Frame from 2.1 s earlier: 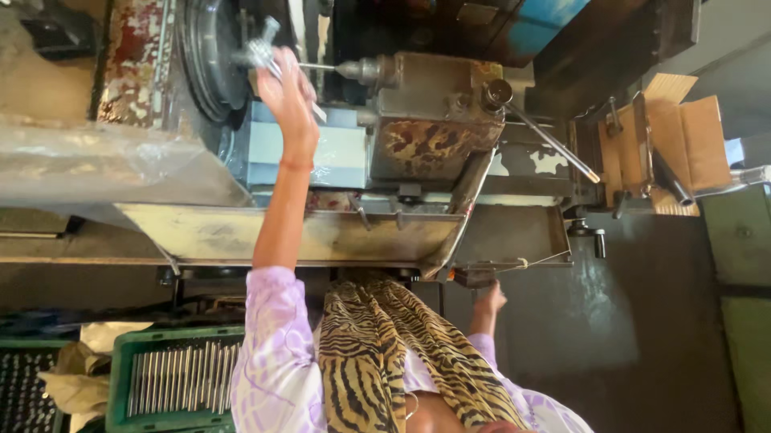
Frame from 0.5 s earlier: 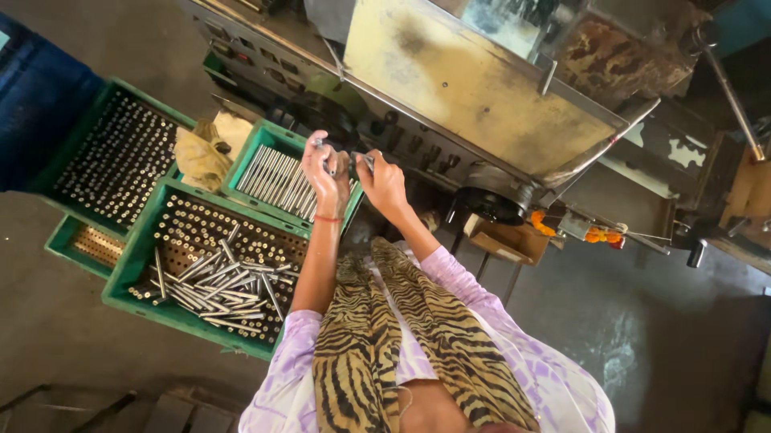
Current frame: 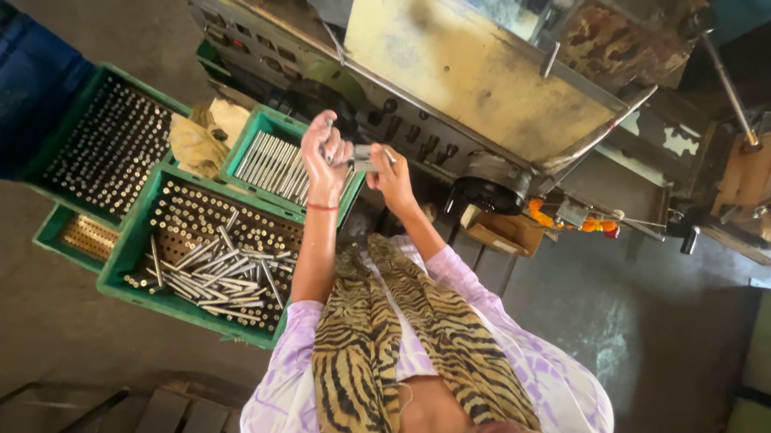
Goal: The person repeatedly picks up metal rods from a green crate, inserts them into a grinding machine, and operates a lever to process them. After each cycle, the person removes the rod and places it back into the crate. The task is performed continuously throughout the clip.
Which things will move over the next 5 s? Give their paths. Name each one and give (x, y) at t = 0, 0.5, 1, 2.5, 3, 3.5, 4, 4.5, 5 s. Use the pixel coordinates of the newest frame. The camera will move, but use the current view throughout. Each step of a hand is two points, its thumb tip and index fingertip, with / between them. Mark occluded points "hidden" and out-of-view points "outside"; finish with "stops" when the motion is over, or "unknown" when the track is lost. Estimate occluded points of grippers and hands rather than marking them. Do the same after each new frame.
steel rod: (328, 144) (322, 148) (350, 144) (323, 172) (311, 158) (314, 186) hidden hidden hidden
steel rod: hidden hidden hidden hidden hidden hidden hidden (290, 211) (377, 195)
metal ring clamp (lathe dog): (329, 130) (323, 141) (353, 137) (326, 170) (311, 152) (406, 141) (418, 174) (388, 177) (390, 159)
small metal wrench key: (376, 155) (375, 153) (388, 153) hidden (354, 150) (442, 161) (452, 192) (425, 192) (417, 178)
left hand: (324, 127)/(330, 118) (315, 127)/(316, 122) (364, 136)/(359, 132) (345, 152)/(325, 171) (326, 142)/(331, 146) (322, 193)/(324, 177) (274, 212)/(274, 215) (267, 189)/(274, 190) (397, 170)/(393, 150)
right hand: (377, 145)/(370, 163) (390, 155)/(391, 158) (378, 151)/(382, 154) (355, 140)/(348, 155) (333, 142)/(333, 136) (432, 152)/(431, 148) (441, 182)/(440, 179) (412, 185)/(412, 179) (413, 174)/(414, 166)

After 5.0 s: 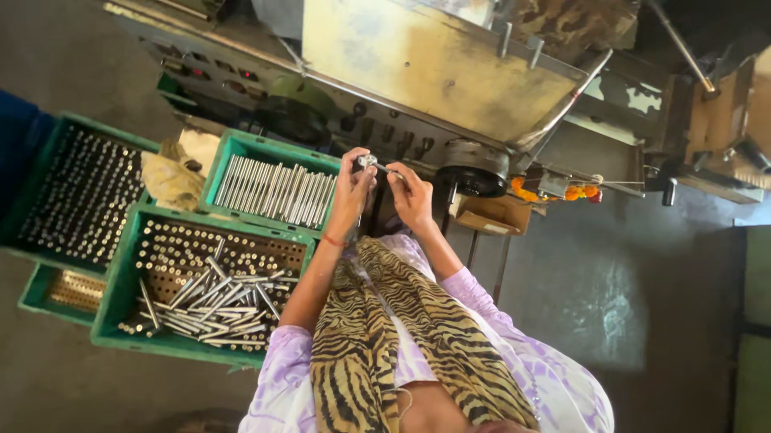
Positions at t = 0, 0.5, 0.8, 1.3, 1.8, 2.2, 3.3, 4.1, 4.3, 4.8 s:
steel rod: (360, 198) (370, 179) (366, 195) (387, 172) (383, 177) (398, 163) outside outside outside outside
metal ring clamp (lathe dog): (366, 161) (376, 169) (380, 159) (397, 160) (404, 141) (412, 125) outside outside outside outside
small metal wrench key: (396, 176) (403, 172) (407, 171) (424, 173) (429, 161) (441, 148) hidden hidden hidden hidden
steel tailstock lever: (679, 45) (679, 45) (679, 45) (679, 45) (679, 45) (679, 45) (688, 10) (671, 32) stops
left hand: (375, 171)/(368, 152) (394, 177)/(385, 162) (396, 162)/(392, 159) (420, 168)/(410, 156) (421, 148)/(416, 144) (428, 135)/(425, 126) outside outside outside outside
right hand: (391, 172)/(392, 164) (415, 163)/(402, 185) (408, 173)/(415, 170) (427, 177)/(427, 168) (413, 168)/(436, 167) (438, 166)/(436, 169) (697, 24)/(697, 39) (713, 57)/(697, 84) (711, 61)/(695, 87) (708, 65)/(692, 89)

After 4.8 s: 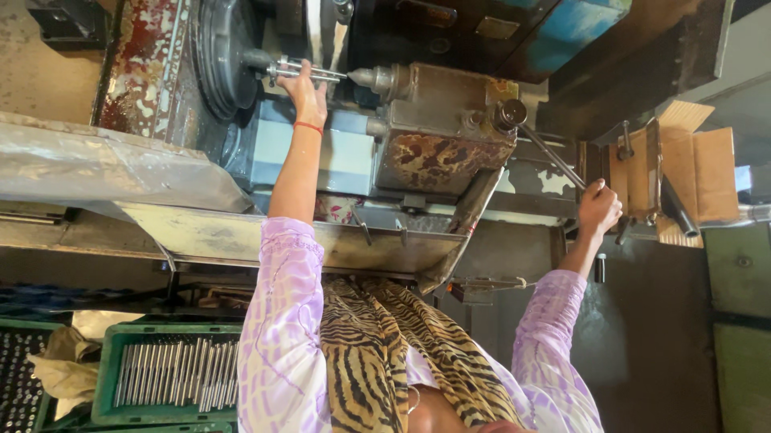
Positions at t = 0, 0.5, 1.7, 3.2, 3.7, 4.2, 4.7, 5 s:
steel rod: (307, 77) (307, 83) (200, 339) (36, 388) (224, 382) (235, 366) (198, 378) (100, 408)
metal ring clamp (lathe dog): (273, 72) (272, 73) (198, 336) (37, 381) (224, 376) (234, 362) (195, 373) (96, 404)
small metal wrench key: hidden hidden hidden (315, 342) (298, 346) (279, 350) (259, 355) (245, 354)
stained yellow rag: (65, 373) (65, 373) (65, 373) (51, 359) (222, 331) (270, 321) (244, 342) (171, 341)
left hand: (306, 49)/(279, 48) (298, 44)/(279, 50) (221, 318)/(216, 326) (47, 361)/(46, 351) (246, 359)/(249, 347) (258, 342)/(258, 331) (219, 345)/(218, 334) (109, 371)/(100, 368)
right hand: (602, 168)/(594, 186) (608, 200)/(601, 206) (279, 316)/(281, 317) (298, 343)/(298, 329) (215, 323)/(197, 312) (254, 333)/(244, 330) (245, 353)/(237, 338) (226, 357)/(224, 345)

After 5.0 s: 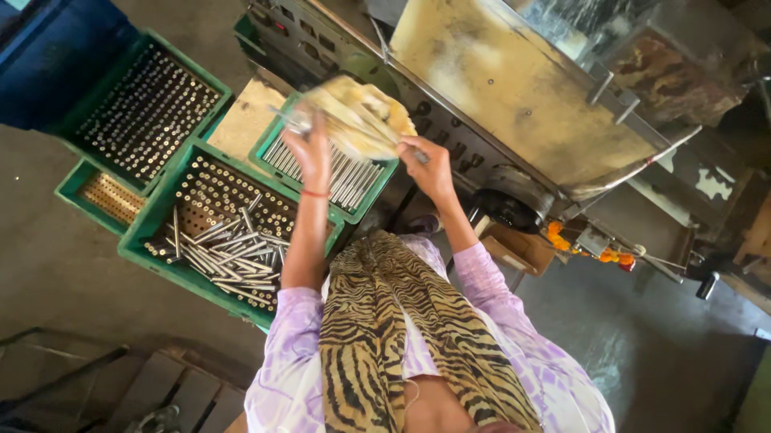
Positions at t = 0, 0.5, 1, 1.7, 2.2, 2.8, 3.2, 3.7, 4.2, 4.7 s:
steel rod: (301, 125) (215, 93) (345, 145) (372, 170) (372, 164) (326, 167) stops
steel rod: hidden hidden hidden hidden hidden hidden (249, 209) (288, 194) (414, 201) (428, 194)
metal ring clamp (lathe dog): (298, 121) (214, 88) (348, 142) (372, 167) (397, 118) (435, 181) (439, 183) (422, 185) (429, 167) (430, 188)
small metal wrench key: (417, 154) (468, 181) hidden hidden hidden (465, 202) (470, 207) (455, 206) (462, 196) (470, 193)
stained yellow rag: (357, 117) (200, 81) (229, 125) stops
left hand: (317, 103)/(312, 97) (230, 63)/(201, 54) (365, 149)/(350, 142) (396, 152)/(380, 171) (384, 158)/(376, 159) (327, 192)/(327, 184) (247, 204)/(242, 203) (299, 186)/(295, 188) (431, 179)/(432, 159) (441, 201)/(442, 182)
right hand: (403, 146)/(405, 137) (455, 175)/(452, 167) (402, 166)/(400, 169) (417, 157)/(403, 160) (428, 129)/(423, 125) (459, 190)/(455, 187) (462, 195)/(460, 190) (443, 196)/(443, 190) (455, 184)/(455, 176) (470, 185)/(447, 199)

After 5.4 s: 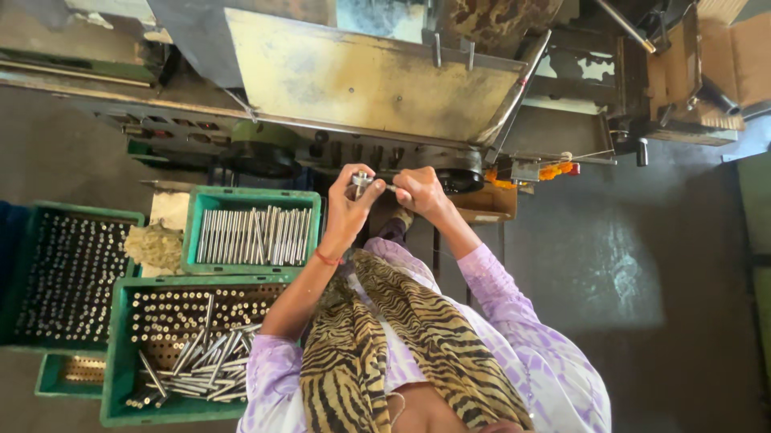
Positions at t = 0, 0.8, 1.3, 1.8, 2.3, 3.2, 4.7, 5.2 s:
steel rod: hidden outside outside outside outside outside (241, 210) (250, 229)
steel rod: (358, 192) (395, 120) outside outside outside outside hidden hidden
metal ring clamp (lathe dog): hidden outside outside outside outside outside (241, 206) (252, 225)
metal ring clamp (lathe dog): (360, 180) (407, 88) outside outside outside outside hidden hidden
small metal wrench key: (392, 188) (442, 107) hidden hidden hidden hidden (272, 190) (285, 180)
steel tailstock lever: (626, 24) (626, 24) (626, 24) (595, 28) (596, 18) (613, 12) stops
left hand: (381, 183)/(372, 176) (427, 91)/(421, 86) outside outside outside outside (252, 185)/(254, 210) (259, 201)/(255, 223)
right hand: (393, 190)/(397, 184) (445, 113)/(445, 116) outside/(592, 10) (635, 24)/(629, 52) (644, 20)/(636, 47) (649, 82)/(626, 100) (276, 174)/(280, 190) (268, 194)/(264, 205)

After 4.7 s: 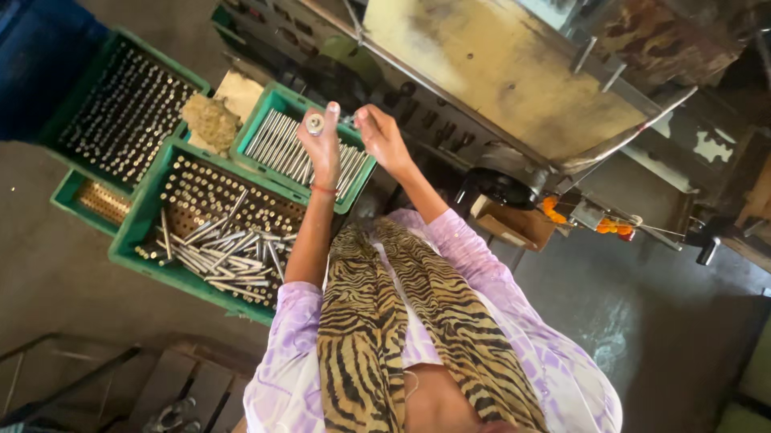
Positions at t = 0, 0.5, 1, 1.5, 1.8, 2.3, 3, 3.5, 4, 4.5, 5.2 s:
steel rod: (314, 125) (314, 148) (337, 150) hidden hidden hidden hidden hidden hidden hidden hidden
steel rod: (235, 209) (235, 209) (235, 209) (235, 209) (240, 205) (365, 160) (391, 178) (374, 186) (404, 172) (397, 190) (419, 183)
metal ring clamp (lathe dog): (314, 121) (315, 144) (337, 92) (422, 151) (429, 159) (376, 143) (396, 167) (393, 148) (412, 159) (415, 152) (426, 163)
small metal wrench key: (351, 120) (368, 116) (387, 111) (458, 174) (463, 180) (418, 161) (419, 163) (419, 165) (438, 179) (442, 179) (451, 181)
left hand: (333, 106)/(324, 131) (333, 125)/(318, 144) (351, 137)/(347, 141) (299, 176)/(300, 169) (239, 193)/(232, 195) (374, 155)/(367, 127) (408, 179)/(403, 159) (408, 155)/(404, 152) (432, 172)/(425, 161) (431, 161)/(428, 153) (447, 174)/(438, 168)
right hand: (363, 106)/(357, 124) (344, 122)/(334, 131) (372, 104)/(368, 97) (447, 162)/(448, 158) (452, 169)/(452, 165) (408, 153)/(403, 146) (429, 162)/(417, 168) (418, 170)/(427, 165) (436, 186)/(439, 176) (434, 189)/(436, 188) (454, 197)/(448, 197)

